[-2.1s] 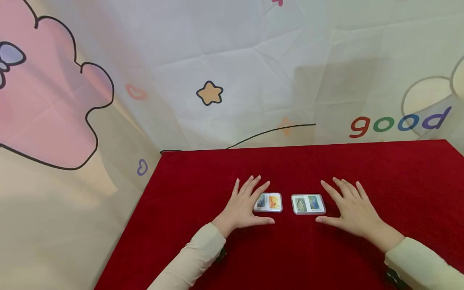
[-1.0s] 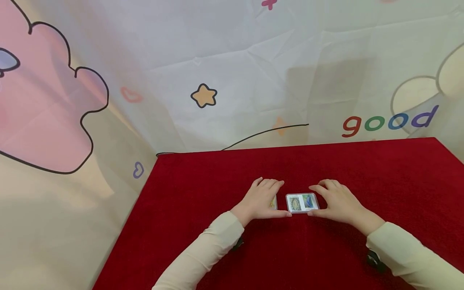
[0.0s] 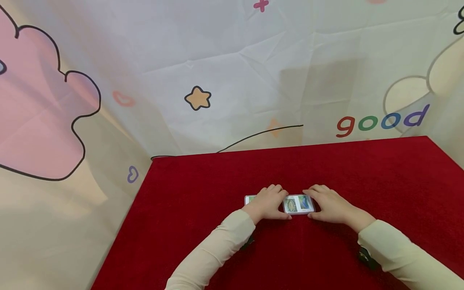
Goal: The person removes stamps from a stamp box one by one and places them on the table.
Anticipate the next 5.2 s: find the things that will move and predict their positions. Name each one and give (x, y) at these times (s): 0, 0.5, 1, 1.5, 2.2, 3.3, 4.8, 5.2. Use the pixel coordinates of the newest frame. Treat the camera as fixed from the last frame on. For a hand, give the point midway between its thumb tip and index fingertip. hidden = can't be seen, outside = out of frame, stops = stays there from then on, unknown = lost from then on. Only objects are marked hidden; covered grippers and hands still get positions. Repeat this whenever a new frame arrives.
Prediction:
clear plastic box lid: (299, 204) (299, 203) (299, 204) (299, 203) (300, 204) (303, 222) (304, 233) (304, 232)
left hand: (287, 202) (288, 202) (288, 202) (288, 201) (289, 201) (291, 219) (292, 230) (292, 229)
right hand: (302, 199) (302, 201) (303, 201) (303, 200) (304, 200) (308, 219) (308, 229) (306, 226)

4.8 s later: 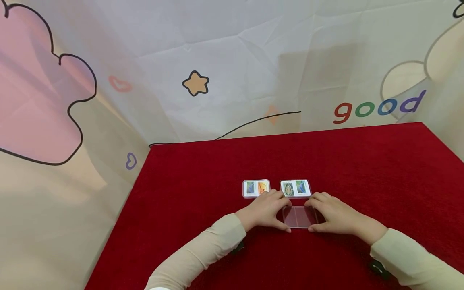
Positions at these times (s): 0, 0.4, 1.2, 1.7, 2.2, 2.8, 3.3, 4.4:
left hand: (288, 215) (288, 214) (288, 194) (285, 188) stops
right hand: (304, 213) (302, 210) (304, 199) (302, 188) (301, 182) (303, 182) (302, 184) (300, 186)

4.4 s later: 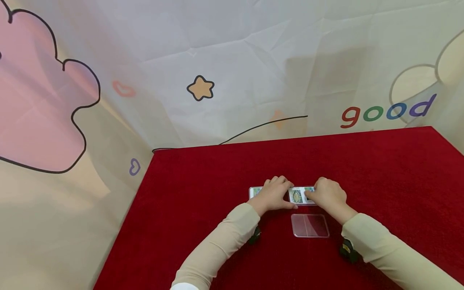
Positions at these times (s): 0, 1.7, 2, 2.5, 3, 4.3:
blue landscape stamp: (310, 193) (314, 192) (314, 193) (318, 192) (327, 186) (330, 188)
right hand: (308, 192) (312, 188) (313, 188) (317, 186) (323, 179) (322, 182)

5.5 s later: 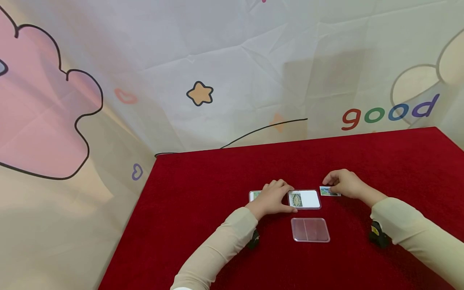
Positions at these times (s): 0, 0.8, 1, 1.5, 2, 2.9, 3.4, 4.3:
right hand: (322, 185) (314, 182) (310, 184) (302, 187) (297, 187) (295, 194) stops

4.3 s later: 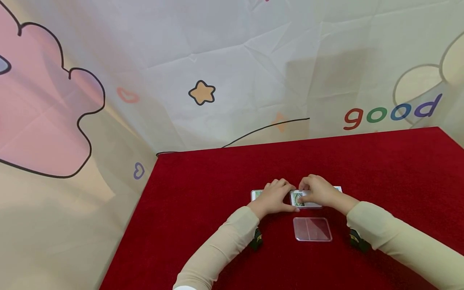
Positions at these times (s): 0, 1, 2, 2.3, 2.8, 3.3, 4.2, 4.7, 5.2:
right hand: (297, 193) (297, 192) (298, 191) (297, 190) (297, 190) (299, 189) (303, 189) (305, 190) (306, 191)

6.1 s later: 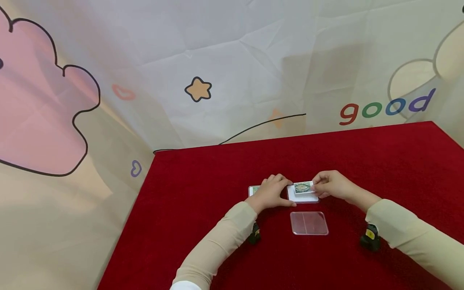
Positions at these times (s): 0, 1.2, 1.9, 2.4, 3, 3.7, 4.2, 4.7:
green and yellow stamp: (304, 188) (318, 190) (329, 190) (332, 194) stops
right hand: (308, 185) (323, 188) (333, 189) (336, 193) (335, 196) stops

